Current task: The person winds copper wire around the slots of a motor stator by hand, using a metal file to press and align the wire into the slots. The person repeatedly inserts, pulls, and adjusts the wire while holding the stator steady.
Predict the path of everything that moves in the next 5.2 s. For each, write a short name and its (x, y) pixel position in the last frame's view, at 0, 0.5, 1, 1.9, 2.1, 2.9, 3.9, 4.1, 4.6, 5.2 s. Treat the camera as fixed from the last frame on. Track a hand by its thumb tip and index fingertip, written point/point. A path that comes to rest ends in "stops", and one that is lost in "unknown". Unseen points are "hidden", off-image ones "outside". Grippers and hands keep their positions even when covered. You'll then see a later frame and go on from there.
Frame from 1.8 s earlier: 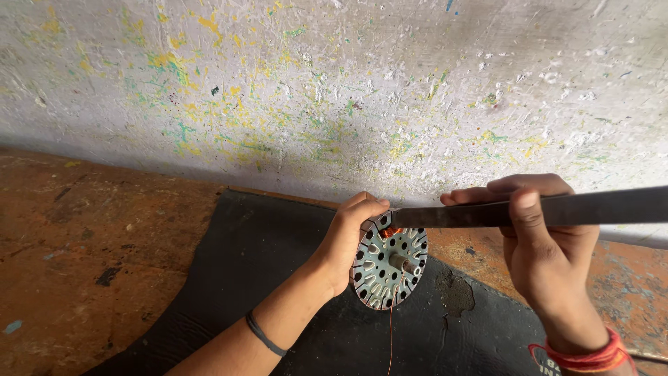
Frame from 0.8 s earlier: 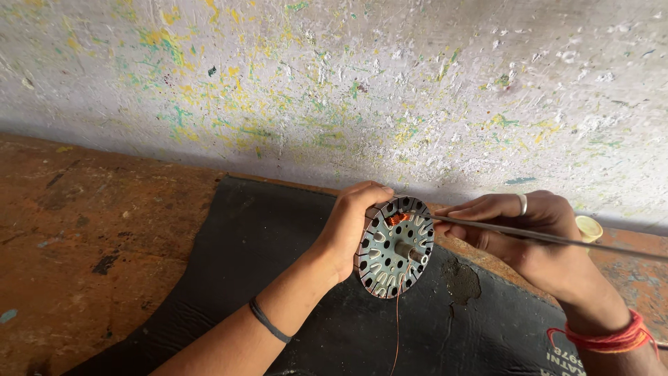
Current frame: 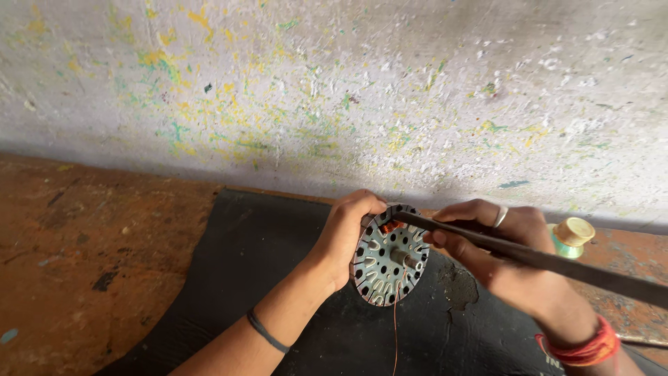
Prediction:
round slotted motor stator: (391, 255) (391, 255) (392, 256) (392, 257) (392, 258) (396, 259) (391, 258) (392, 260) (405, 257) (403, 258)
long flat metal file: (538, 259) (542, 264) (541, 253) (550, 248) (558, 245) (474, 192) hidden hidden (591, 350) (591, 350)
thin copper wire: (396, 322) (396, 322) (396, 322) (396, 322) (396, 322) (396, 322) (396, 322) (392, 318) (368, 320) (370, 322)
left hand: (379, 205)/(386, 211) (379, 204)/(387, 209) (385, 204)/(387, 212) (398, 229)/(391, 215) (398, 226)/(393, 215) (394, 214)/(392, 218) (391, 210)/(397, 210) (389, 211)/(398, 208) (386, 231)/(409, 239) (384, 211)/(417, 205)
right hand: (441, 240)/(437, 220) (436, 238)/(428, 223) (450, 229)/(440, 219) (453, 229)/(445, 221) (455, 225)/(446, 217) (471, 210)/(483, 216) (419, 253)/(399, 227) (415, 258)/(396, 239) (390, 375)/(386, 357) (443, 210)/(447, 200)

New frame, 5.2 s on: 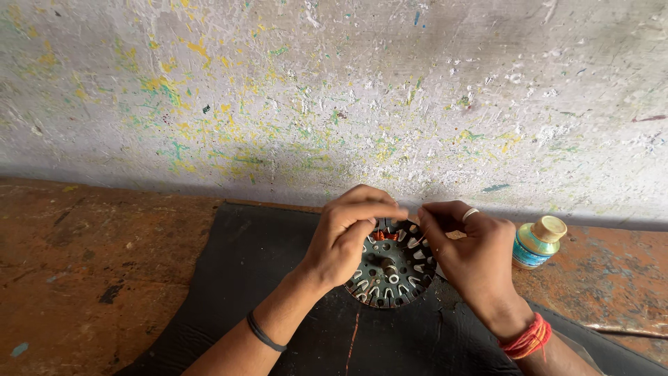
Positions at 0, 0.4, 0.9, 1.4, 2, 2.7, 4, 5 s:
thin copper wire: (356, 322) (340, 322) (329, 323) (337, 321) (329, 319) (304, 330) (337, 325) (315, 335)
left hand: (370, 218)/(400, 212) (381, 214)/(401, 208) (380, 220)/(391, 218) (364, 193)/(387, 221) (370, 195)/(394, 217) (380, 205)/(390, 227) (394, 241)/(391, 217) (395, 237)/(396, 219)
right hand: (425, 216)/(429, 207) (425, 225)/(426, 214) (409, 245)/(407, 233) (407, 263)/(400, 251) (410, 263)/(410, 256) (391, 301)/(403, 299) (358, 357)/(374, 349) (334, 342)/(354, 349)

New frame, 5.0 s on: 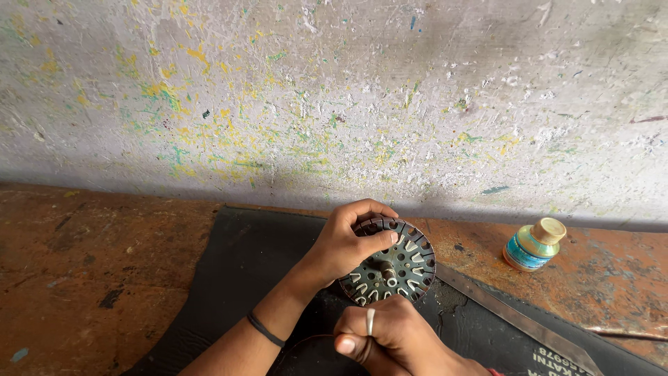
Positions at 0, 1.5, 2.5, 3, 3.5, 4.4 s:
thin copper wire: (316, 336) (409, 316) (372, 314) (400, 322) (391, 321) (340, 324)
left hand: (396, 239)/(397, 221) (379, 245)/(392, 254) (388, 238)/(398, 225) (377, 205)/(385, 227) (379, 207)/(393, 226) (388, 246)/(393, 230)
right hand: (336, 344)/(355, 351) (408, 271)/(402, 262) (413, 223)/(410, 211) (412, 244)/(410, 235) (405, 257)/(401, 246) (389, 332)/(377, 330)

